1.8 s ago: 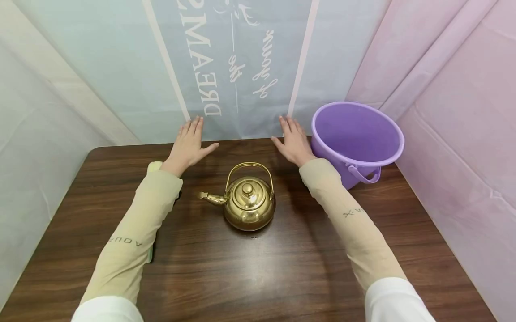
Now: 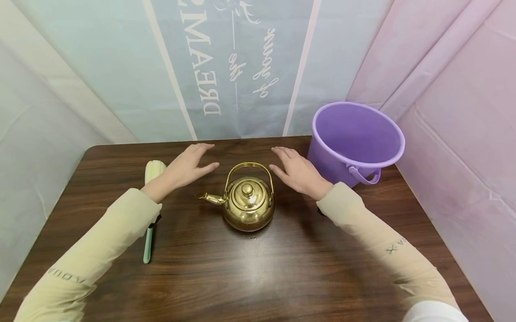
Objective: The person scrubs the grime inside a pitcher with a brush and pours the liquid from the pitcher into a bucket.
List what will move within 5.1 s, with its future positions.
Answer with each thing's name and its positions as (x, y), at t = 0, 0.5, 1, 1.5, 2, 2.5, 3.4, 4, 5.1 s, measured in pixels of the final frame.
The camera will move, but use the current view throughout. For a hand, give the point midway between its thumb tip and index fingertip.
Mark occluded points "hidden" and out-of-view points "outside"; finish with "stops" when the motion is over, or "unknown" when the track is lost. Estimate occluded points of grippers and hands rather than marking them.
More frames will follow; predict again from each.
left hand: (218, 154) (221, 162) (225, 165) (229, 170) (235, 175) (242, 179) (253, 188) (255, 193) (255, 192)
right hand: (275, 157) (277, 164) (279, 171) (277, 181) (276, 189) (275, 192) (272, 196) (269, 199) (267, 200)

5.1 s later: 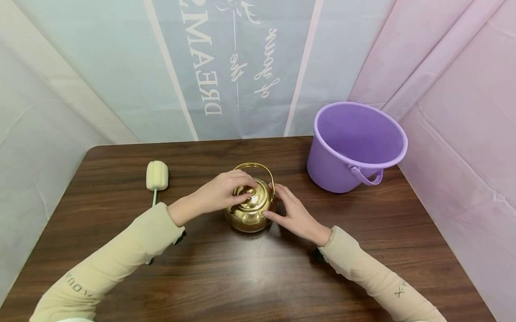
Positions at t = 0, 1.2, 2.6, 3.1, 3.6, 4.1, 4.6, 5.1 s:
gold teapot lid: (250, 194) (250, 183) (237, 154) (232, 147) (224, 145) (218, 146) (212, 148) (205, 152)
left hand: (257, 193) (255, 182) (240, 151) (233, 143) (225, 140) (219, 140) (213, 142) (206, 145)

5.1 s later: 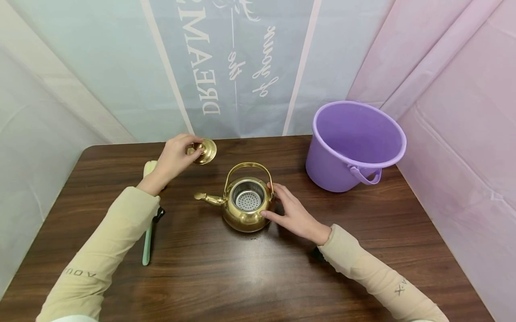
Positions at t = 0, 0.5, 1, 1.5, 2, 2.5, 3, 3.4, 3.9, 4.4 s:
gold teapot lid: (203, 151) (197, 154) (193, 159) (191, 163) (191, 167) (189, 171) (187, 173) stops
left hand: (204, 145) (197, 150) (193, 153) (191, 157) (190, 160) (188, 166) (187, 169) (187, 169) (192, 161) (202, 159)

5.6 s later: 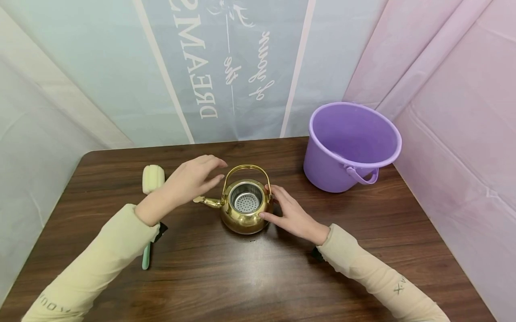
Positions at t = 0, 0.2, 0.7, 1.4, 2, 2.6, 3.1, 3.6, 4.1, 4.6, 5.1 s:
left hand: (227, 172) (231, 176) (239, 186) (246, 200) (249, 208) (249, 214) (247, 216) (246, 217) (248, 217) (245, 215) (244, 214)

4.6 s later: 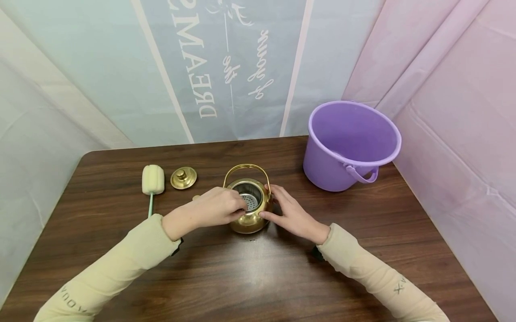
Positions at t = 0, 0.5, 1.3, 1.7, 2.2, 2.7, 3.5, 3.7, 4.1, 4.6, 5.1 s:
steel tea strainer basket: (248, 197) (247, 196) (247, 195) (247, 195) (247, 193) (247, 192) (247, 188) (247, 185) (246, 180) (243, 174) (239, 167)
left hand: (245, 214) (244, 214) (245, 212) (245, 212) (242, 210) (241, 209) (242, 204) (243, 202) (242, 198) (242, 193) (238, 186)

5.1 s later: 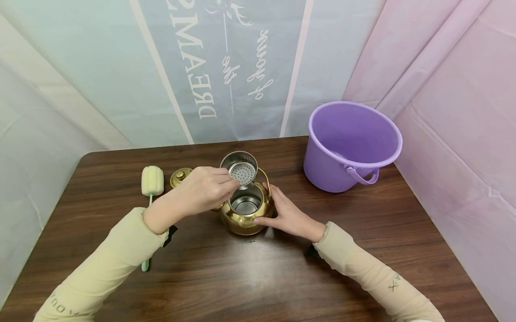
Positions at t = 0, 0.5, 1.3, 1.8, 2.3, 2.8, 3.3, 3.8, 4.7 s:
steel tea strainer basket: (239, 168) (233, 162) (220, 153) (215, 153) (212, 155) (210, 157) (208, 160) (207, 163) (207, 170)
left hand: (237, 187) (234, 182) (219, 168) (215, 166) (211, 169) (210, 170) (209, 173) (207, 175) (207, 181)

